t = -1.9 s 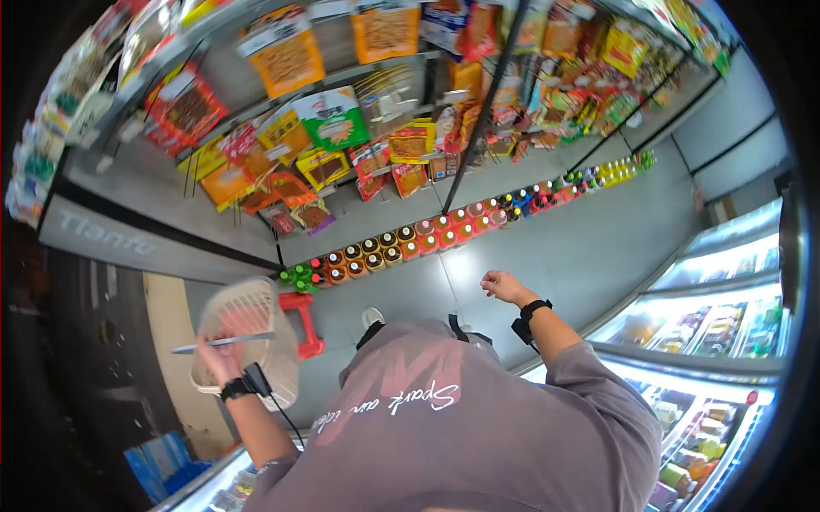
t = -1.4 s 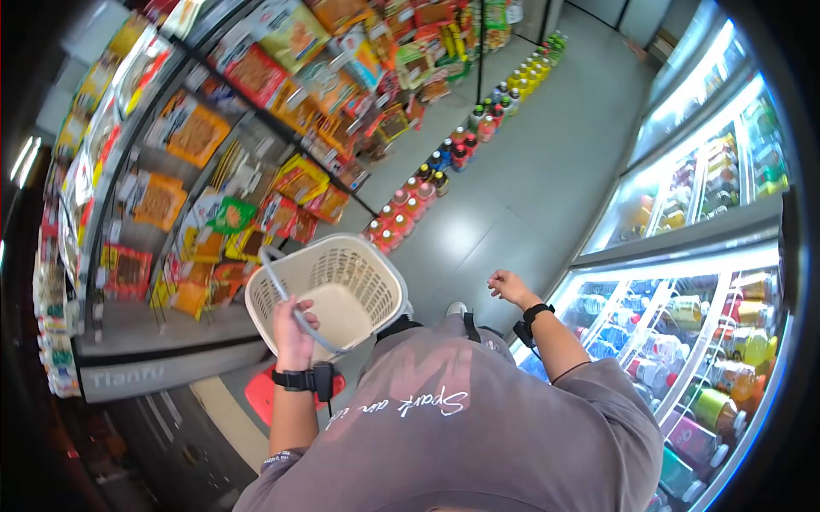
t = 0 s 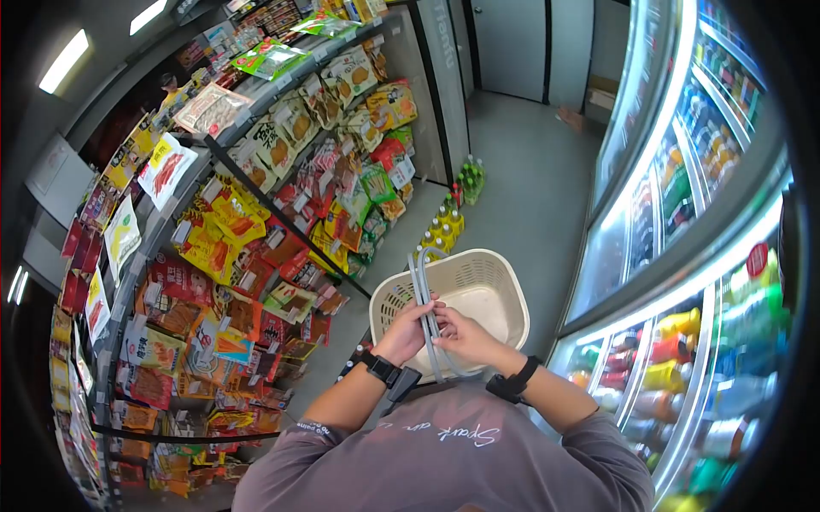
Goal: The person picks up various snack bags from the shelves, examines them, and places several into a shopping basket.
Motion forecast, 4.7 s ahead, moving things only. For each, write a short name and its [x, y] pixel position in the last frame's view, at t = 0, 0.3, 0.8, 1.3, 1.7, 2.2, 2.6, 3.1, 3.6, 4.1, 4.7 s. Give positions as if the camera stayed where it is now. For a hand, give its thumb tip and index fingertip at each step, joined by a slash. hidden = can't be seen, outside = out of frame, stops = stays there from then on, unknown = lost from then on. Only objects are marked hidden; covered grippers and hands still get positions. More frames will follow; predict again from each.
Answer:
beige shopping basket: [451, 311] [440, 229] [413, 160] [401, 145] [408, 151] [424, 182] [407, 204] [399, 216] [400, 229] [404, 228] [410, 225]
green hawthorn snack bag: [327, 24] [327, 24] [327, 24] [327, 24] [333, 25] [317, 25] [344, 6] [386, 233] [400, 282] [413, 248] [418, 238]
left hand: [431, 303]/[436, 297] [434, 218]/[443, 218] [405, 155]/[412, 153] [398, 146]/[396, 151] [405, 153]/[395, 161] [417, 185]/[404, 196] [406, 198]/[391, 209] [399, 197]/[382, 207] [409, 203]/[392, 212] [410, 226]/[394, 237] [420, 227]/[403, 241]
right hand: [436, 340]/[434, 316] [449, 266]/[444, 239] [432, 180]/[417, 169] [413, 81]/[408, 82] [353, 16]/[351, 8] [338, 23]/[336, 10] [370, 5]/outside [401, 204]/[382, 205] [428, 257]/[417, 267] [325, 56]/[321, 51] [291, 46]/[285, 41]

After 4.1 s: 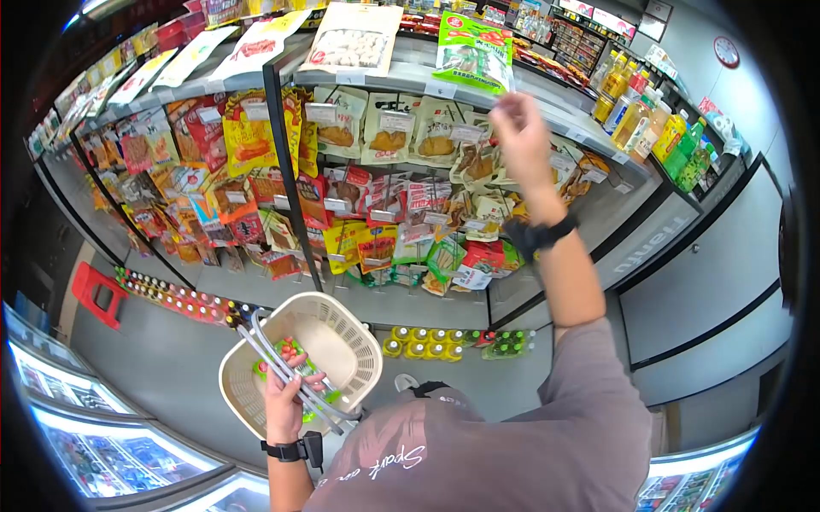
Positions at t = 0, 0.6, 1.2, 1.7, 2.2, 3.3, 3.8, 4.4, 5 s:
beige shopping basket: [302, 365] [305, 373] [280, 379] [248, 383] [234, 383] [140, 315] [101, 325] [110, 325] [120, 312]
green hawthorn snack bag: [295, 379] [307, 381] [277, 388] [231, 394] hidden hidden hidden hidden hidden
green hawthorn snack bag: [475, 52] [472, 45] [320, 313] [280, 362] [244, 384] [146, 313] [94, 312] [108, 312] [119, 300]
beige bag of round white snacks: [352, 40] [352, 40] [352, 40] [352, 40] [352, 40] [158, 184] [103, 335] [126, 332] [137, 322]
white pouch with red picture: [263, 42] [263, 42] [263, 42] [263, 42] [263, 42] [263, 42] [263, 42] [263, 47] [280, 44]
left hand: [300, 375]/[290, 355] [298, 390]/[281, 371] [287, 377]/[273, 358] [265, 388]/[248, 363] [233, 389]/[220, 372] [138, 321]/[136, 307] [107, 330]/[110, 314] stops
right hand: [492, 114]/[499, 101] [502, 59]/[507, 49] [366, 317]/[361, 299] [316, 369]/[316, 358] [372, 61]/[386, 40] [170, 159]/[158, 154] [151, 308]/[148, 308] [224, 41]/[246, 19] [255, 43]/[280, 23]

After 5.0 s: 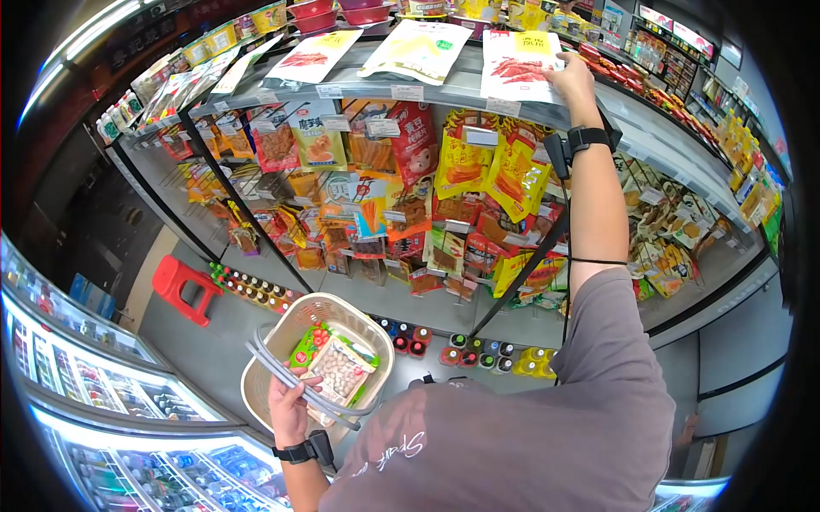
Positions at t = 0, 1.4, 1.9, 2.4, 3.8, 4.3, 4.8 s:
beige shopping basket: [318, 365] [276, 370] [241, 369] [206, 312] [170, 278] [169, 276] [160, 279]
green hawthorn snack bag: [311, 347] [271, 350] [236, 351] [206, 294] hidden hidden hidden
beige bag of round white snacks: [338, 372] [299, 368] [266, 370] [224, 310] hidden hidden hidden
white pouch with red picture: [521, 67] [286, 401] [248, 394] [215, 331] [178, 312] [178, 312] hidden
white pouch with yellow picture: [416, 51] [416, 51] [418, 50] [286, 89] [187, 278] stops
white pouch with red picture: [313, 56] [313, 56] [313, 56] hidden [319, 56] [234, 74] [194, 286]
left hand: [301, 384]/[288, 364] [270, 387]/[267, 369] [236, 375]/[230, 358] [196, 326]/[193, 316] [163, 281]/[164, 271] stops
right hand: [541, 69]/[561, 56] [315, 320]/[314, 311] [445, 63]/[454, 49] [302, 47]/[308, 32] [313, 62]/[342, 50] [235, 72]/[233, 58] [200, 278]/[198, 275]

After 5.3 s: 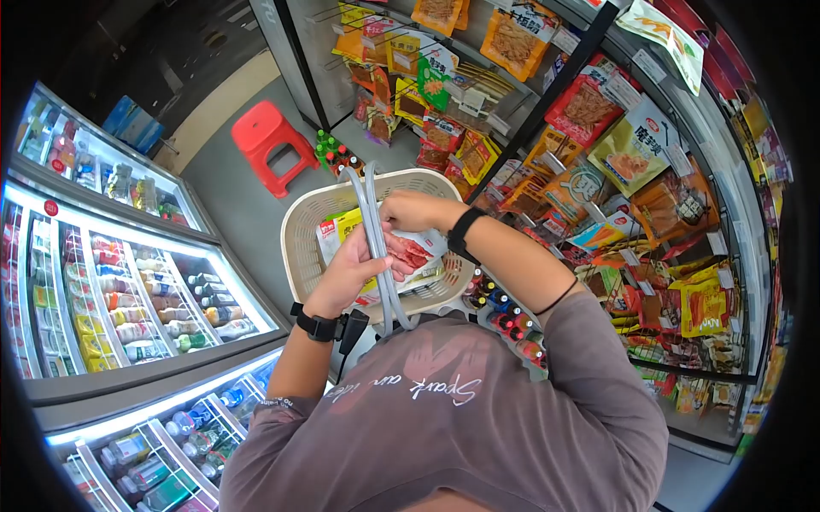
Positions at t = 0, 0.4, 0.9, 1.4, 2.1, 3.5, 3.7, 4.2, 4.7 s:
beige shopping basket: [378, 246] [379, 241] [398, 246] [385, 243] [316, 252] [259, 104] [254, 102] [224, 86] [214, 86]
white pouch with yellow picture: [429, 262] [422, 253] [435, 249] [422, 244] [341, 219] [293, 101] [289, 98] [252, 84] hidden
white pouch with red picture: [384, 250] [358, 245] [388, 247] [374, 245] [285, 250] [255, 101] [255, 98] [210, 91] hidden
white pouch with orange picture: [664, 40] [664, 40] [664, 40] [696, 44] [357, 260] [266, 117] [261, 116] [232, 103] [205, 108]
clear dried meat bag with red trim: outside outside outside outside outside outside outside outside [257, 106]
left hand: [392, 259]/[391, 226] [388, 260]/[386, 225] [385, 255]/[379, 222] [370, 260]/[362, 224] [325, 263]/[324, 230] [228, 113]/[229, 104] [227, 106]/[231, 96] [223, 89]/[231, 76] [215, 86]/[226, 75]
right hand: [392, 226]/[383, 229] [386, 213]/[376, 207] [741, 106]/[751, 103] [725, 80]/[727, 73] [376, 232]/[366, 229] outside outside outside [257, 119]/[265, 108]

